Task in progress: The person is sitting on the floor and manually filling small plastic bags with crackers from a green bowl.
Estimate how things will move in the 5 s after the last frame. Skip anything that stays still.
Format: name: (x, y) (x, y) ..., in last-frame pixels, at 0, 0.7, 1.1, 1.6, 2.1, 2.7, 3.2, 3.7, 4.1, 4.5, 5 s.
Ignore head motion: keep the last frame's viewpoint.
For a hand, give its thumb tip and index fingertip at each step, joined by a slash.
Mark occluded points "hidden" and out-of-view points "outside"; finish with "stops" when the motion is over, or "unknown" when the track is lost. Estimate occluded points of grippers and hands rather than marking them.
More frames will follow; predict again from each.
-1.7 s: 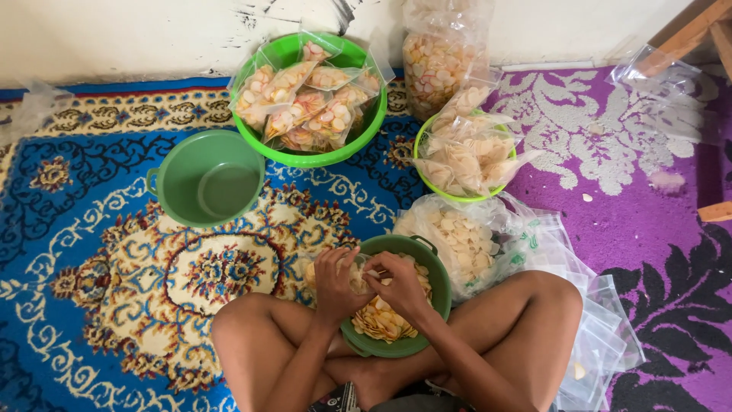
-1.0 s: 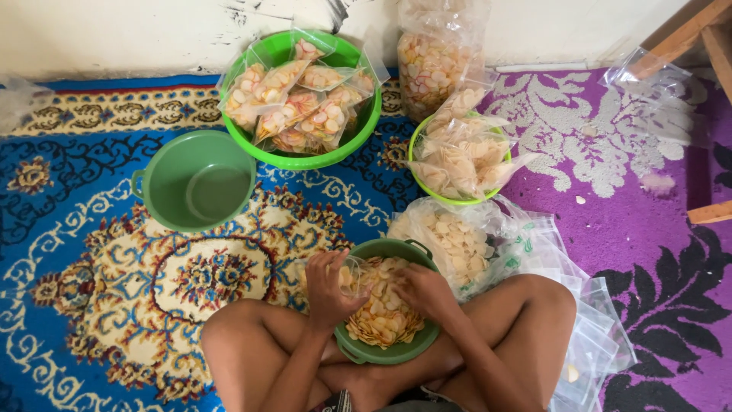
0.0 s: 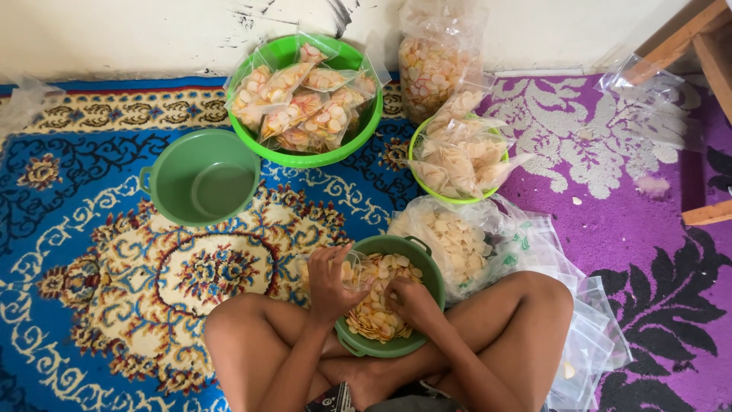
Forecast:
handful of crackers: hidden (394, 279) (395, 270) (397, 266) (388, 258) (365, 265) hidden hidden hidden hidden hidden
right hand: (390, 303)/(388, 296) (407, 249)/(377, 263) (399, 273)/(382, 253) (397, 266)/(387, 254) (388, 258)/(377, 249) (363, 275)/(359, 255) (363, 274)/(352, 246) (394, 291)/(394, 269) (387, 309)/(391, 273) (387, 309)/(389, 277) (378, 317)/(377, 290)

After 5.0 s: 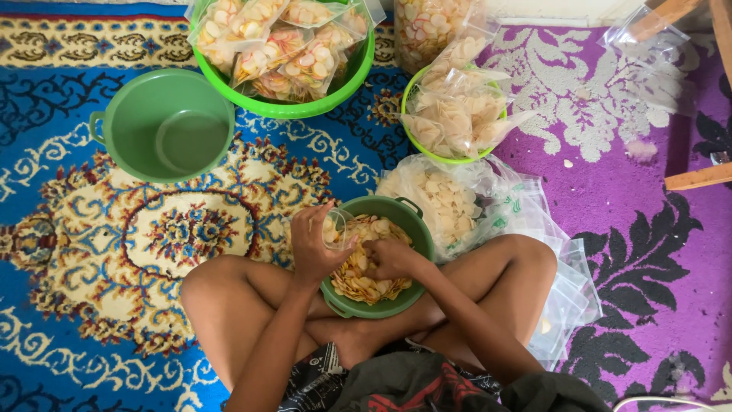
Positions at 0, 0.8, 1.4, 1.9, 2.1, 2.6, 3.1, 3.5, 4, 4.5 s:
handful of crackers: hidden (370, 262) (369, 238) (370, 235) (369, 232) (368, 229) stops
right hand: (365, 276)/(363, 248) (366, 251)/(363, 258) (380, 229)/(359, 224) (377, 229)/(364, 222) (380, 238)/(365, 219) (372, 238)/(366, 222) (374, 230)/(367, 223) stops

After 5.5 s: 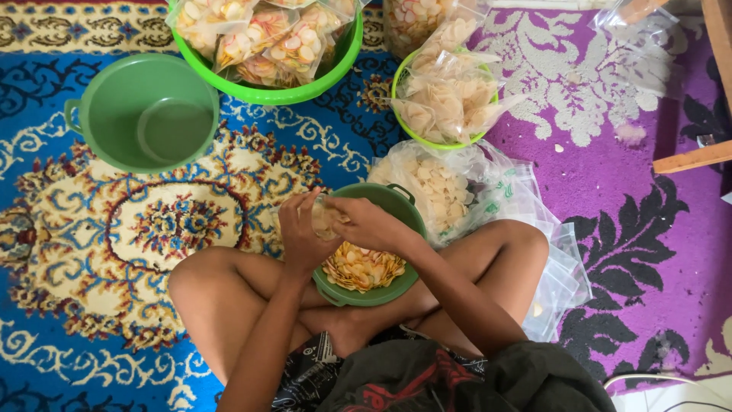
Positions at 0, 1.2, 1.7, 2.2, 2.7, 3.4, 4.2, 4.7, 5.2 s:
handful of crackers: hidden hidden hidden (365, 237) (367, 235) (369, 235) (366, 233) (375, 228) (364, 210)
right hand: (335, 225)/(322, 203) (365, 265)/(357, 239) (361, 262)/(354, 246) (366, 237)/(361, 234) (370, 223)/(362, 219) (369, 213)/(359, 224) (372, 221)/(352, 218) (377, 203)/(365, 219) (368, 210)/(351, 183)

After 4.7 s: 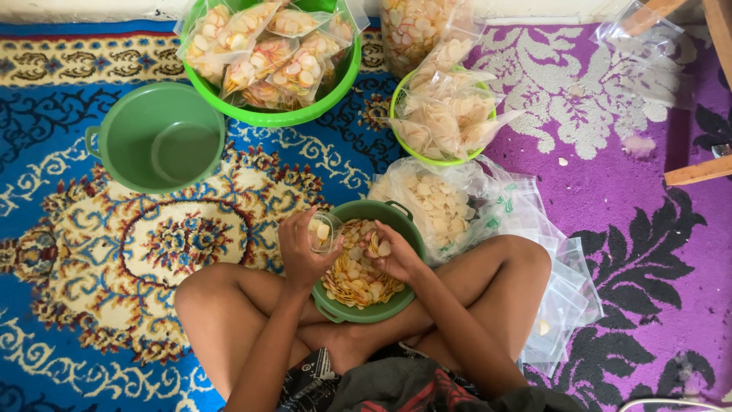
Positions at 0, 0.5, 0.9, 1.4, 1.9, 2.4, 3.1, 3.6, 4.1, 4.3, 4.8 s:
small clear plastic bag of crackers: (323, 231) (323, 231) (323, 233) (325, 235) (327, 234) (328, 235) (310, 267) (352, 250) (313, 249) (299, 230) (284, 231)
handful of crackers: (376, 245) (364, 228) (346, 224) (343, 226) (335, 230) hidden hidden hidden hidden hidden hidden
left hand: (344, 235)/(316, 206) (343, 235)/(318, 204) (344, 237)/(321, 205) (347, 237)/(323, 206) (345, 237)/(323, 206) (346, 239)/(320, 209) (357, 283)/(281, 237) (330, 251)/(319, 226) (354, 258)/(278, 217) (327, 241)/(269, 203) (306, 235)/(268, 213)
right hand: (377, 221)/(366, 236) (367, 228)/(351, 202) (356, 229)/(333, 197) (353, 230)/(331, 201) (346, 236)/(322, 196) (337, 235)/(313, 210) (316, 320)/(319, 231) (368, 247)/(366, 218) (359, 271)/(338, 242) (380, 223)/(366, 206) (370, 250)/(368, 229)

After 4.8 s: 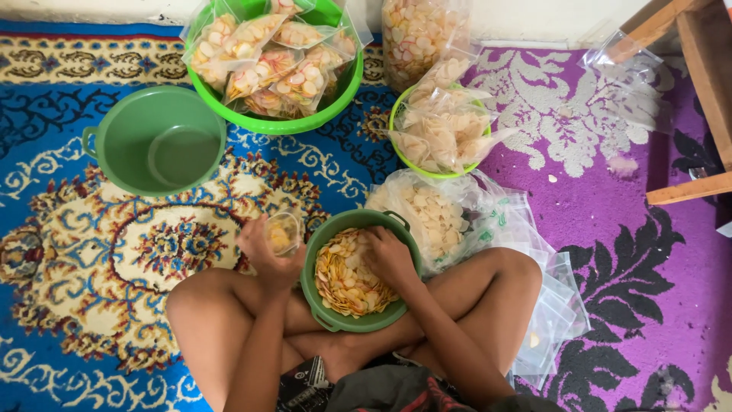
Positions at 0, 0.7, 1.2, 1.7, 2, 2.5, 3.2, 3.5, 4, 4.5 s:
small clear plastic bag of crackers: (281, 233) (307, 242) (317, 246) (318, 243) stops
handful of crackers: hidden (367, 231) (326, 245) hidden hidden hidden hidden hidden hidden hidden
left hand: (302, 239)/(266, 216) (328, 246)/(300, 220) (341, 243)/(311, 218) (345, 244)/(311, 218) (346, 247)/(310, 219) (341, 243)/(310, 220) (339, 244)/(307, 218) stops
right hand: (366, 256)/(364, 235) (366, 237)/(368, 228) (324, 248)/(325, 235) (342, 234)/(341, 224) (362, 266)/(362, 247) (351, 280)/(349, 256) (358, 279)/(354, 268) (360, 264)/(357, 253) (365, 247)/(354, 239) (375, 241)/(350, 237)

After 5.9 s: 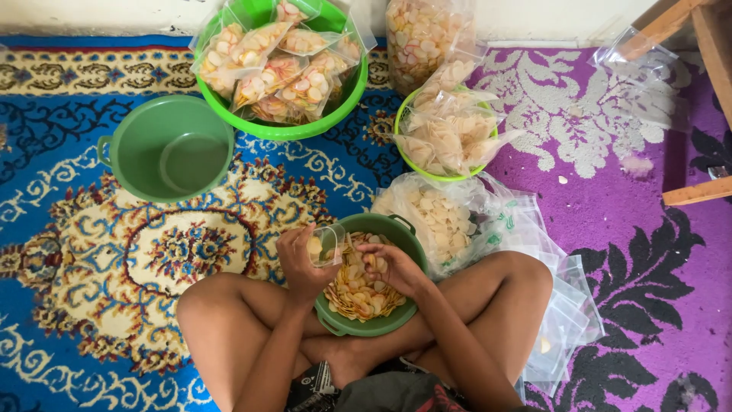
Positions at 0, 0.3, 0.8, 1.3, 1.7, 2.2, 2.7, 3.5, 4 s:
handful of crackers: (374, 262) (376, 267) (374, 257) (344, 249) (342, 249) hidden hidden hidden hidden
right hand: (377, 253)/(360, 247) (375, 243)/(366, 262) (379, 255)/(367, 256) (352, 252)/(337, 234) (344, 255)/(342, 238) (345, 252)/(337, 234) (374, 277)/(375, 260) (364, 296)/(373, 280) (375, 287)/(373, 274)

